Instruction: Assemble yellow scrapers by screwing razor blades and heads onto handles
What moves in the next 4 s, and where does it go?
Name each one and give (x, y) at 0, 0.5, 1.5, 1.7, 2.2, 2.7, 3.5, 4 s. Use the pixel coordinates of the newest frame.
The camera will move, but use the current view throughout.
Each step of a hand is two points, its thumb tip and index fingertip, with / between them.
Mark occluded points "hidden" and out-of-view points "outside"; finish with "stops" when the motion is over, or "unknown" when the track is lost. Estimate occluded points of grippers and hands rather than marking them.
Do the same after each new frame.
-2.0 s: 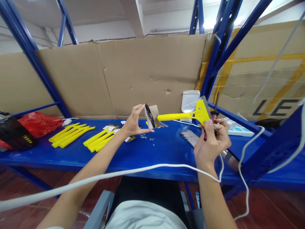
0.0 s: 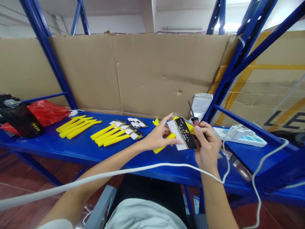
assembled yellow scraper: (172, 137) (167, 129) (166, 129) (169, 129) (166, 126) (156, 128) (157, 141) (153, 136)
black and white cardboard sleeve: (182, 134) (175, 121) (178, 123) (178, 123) (176, 120) (162, 111) (169, 129) (167, 124)
red and black screwdriver: (194, 120) (198, 118) (190, 122) (192, 122) (194, 121) (193, 121) (184, 124) (187, 124)
left hand: (182, 144)/(175, 114) (175, 128)/(169, 118) (177, 129)/(173, 127) (179, 135)/(171, 129) (171, 129)/(168, 118) (159, 110)/(159, 121) (168, 137)/(159, 144) (160, 130)/(161, 131)
right hand: (195, 127)/(195, 134) (198, 126)/(192, 122) (183, 129)/(187, 135) (186, 129)/(188, 136) (195, 126)/(189, 131) (190, 127)/(188, 130) (177, 132)/(178, 133) (183, 129)/(182, 131)

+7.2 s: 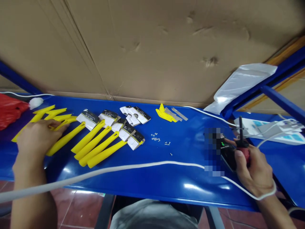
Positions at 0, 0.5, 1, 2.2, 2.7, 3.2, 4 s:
red and black screwdriver: (242, 144) (238, 143) hidden (256, 157) (256, 160) (255, 164) (249, 162)
yellow scraper handle: (55, 122) (45, 120) (107, 121) (157, 143) (161, 194) (162, 192) (163, 189)
left hand: (73, 125)/(59, 128) (63, 119)/(59, 124) (111, 122)/(108, 110) (161, 146)/(158, 132) (176, 169)/(171, 162) (175, 175)/(166, 150) (170, 167)/(160, 139)

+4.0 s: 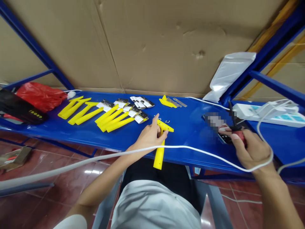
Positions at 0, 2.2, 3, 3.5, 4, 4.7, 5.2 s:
red and black screwdriver: (236, 128) hidden hidden (188, 91) (171, 113) (187, 100) (197, 95)
yellow scraper handle: (161, 145) (160, 142) (160, 142) (160, 142) (160, 146) (174, 129) (179, 123)
steel razor blade: (174, 102) (175, 102) (185, 74) (174, 85) (163, 94) (168, 96) (171, 98)
left hand: (167, 132)/(160, 114) (173, 104)/(173, 103) (179, 76)/(181, 76) (162, 91)/(164, 87) (163, 94)/(162, 92) (164, 94)/(166, 96) (167, 98)/(169, 103)

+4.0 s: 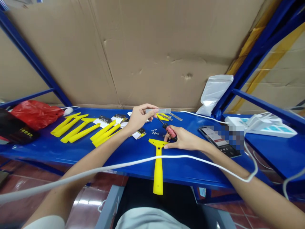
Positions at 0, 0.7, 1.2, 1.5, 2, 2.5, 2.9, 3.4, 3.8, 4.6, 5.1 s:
red and black screwdriver: (168, 128) (182, 115) (190, 111) (190, 112) (180, 116) (180, 116) (208, 108) (205, 107) (203, 108) (197, 107) (191, 109)
yellow scraper handle: (159, 163) (173, 144) (176, 139) (178, 139) (178, 140) (181, 140) (195, 130) (196, 129) (196, 130) (190, 130) (189, 132)
steel razor blade: (160, 111) (164, 112) (167, 114) (168, 118) (168, 117) (170, 119) (190, 105) (189, 106) (187, 107) (184, 109) (180, 111)
yellow scraper head plate: hidden hidden hidden hidden hidden hidden (162, 118) (165, 116) (164, 112) (167, 103) (158, 113)
left hand: (160, 111)/(158, 109) (160, 111)/(163, 112) (163, 114)/(166, 118) (166, 119)/(167, 120) (168, 121)/(166, 120) (168, 120)/(165, 124) (161, 112)/(160, 113) (164, 116)/(164, 115) (163, 109)/(162, 108) (161, 105)/(160, 103) (165, 106)/(165, 103)
right hand: (163, 149)/(170, 137) (168, 127)/(175, 122) (173, 120)/(182, 118) (172, 120)/(182, 118) (169, 121)/(169, 120) (170, 119)/(174, 122) (194, 104)/(194, 112) (192, 105)/(193, 112) (190, 105)/(193, 111) (185, 108)/(187, 113) (181, 111)/(182, 115)

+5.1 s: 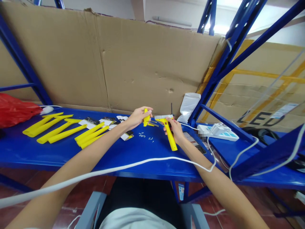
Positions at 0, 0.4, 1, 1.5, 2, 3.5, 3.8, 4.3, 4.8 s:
red and black screwdriver: (172, 116) (165, 118) (163, 119) (162, 122) (161, 122) (163, 117) (163, 115) (167, 114) (172, 112)
yellow scraper handle: (170, 134) (167, 137) (166, 138) (165, 138) (166, 138) (167, 137) (167, 136) (168, 136) (170, 133)
yellow scraper head plate: (146, 117) (153, 115) (156, 120) (154, 123) (157, 123) (161, 121) (161, 121) (162, 120) (167, 118)
left hand: (153, 112)/(152, 109) (157, 120)/(156, 112) (159, 123)/(160, 120) (158, 124)/(157, 126) (158, 123)/(160, 123) (158, 120)/(158, 118) (158, 120)/(159, 118) (158, 116)/(158, 117) (143, 131)/(144, 131)
right hand: (165, 117)/(166, 120) (159, 120)/(160, 123) (157, 123)/(159, 125) (156, 121)/(156, 126) (155, 123)/(156, 126) (157, 122)/(161, 124) (158, 122)/(161, 124) (160, 120)/(165, 124) (165, 118)/(170, 123)

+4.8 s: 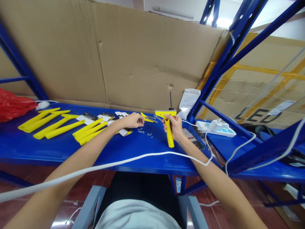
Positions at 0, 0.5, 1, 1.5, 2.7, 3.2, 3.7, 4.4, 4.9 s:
red and black screwdriver: (171, 108) (166, 111) (162, 114) (157, 117) (161, 114) (160, 114) (157, 117) (152, 120) (152, 123)
yellow scraper handle: (169, 129) (167, 131) (166, 133) (164, 136) (165, 134) (164, 134) (163, 135) (160, 139) (160, 140)
yellow scraper head plate: (166, 114) (162, 116) (159, 118) (156, 121) (157, 118) (156, 119) (154, 121) (151, 125) (149, 126)
left hand: (142, 126)/(142, 126) (139, 130)/(140, 130) (141, 129)/(141, 128) (150, 123)/(149, 123) (141, 125)/(141, 123) (136, 131)/(139, 130) (143, 121)/(143, 120) (153, 125)/(152, 124) (152, 125)/(151, 123)
right hand: (164, 114)/(169, 119) (160, 116)/(164, 119) (157, 119)/(160, 121) (153, 121)/(156, 123) (155, 119)/(159, 122) (155, 121)/(159, 122) (152, 124)/(156, 124) (147, 129)/(150, 127) (146, 130)/(149, 128)

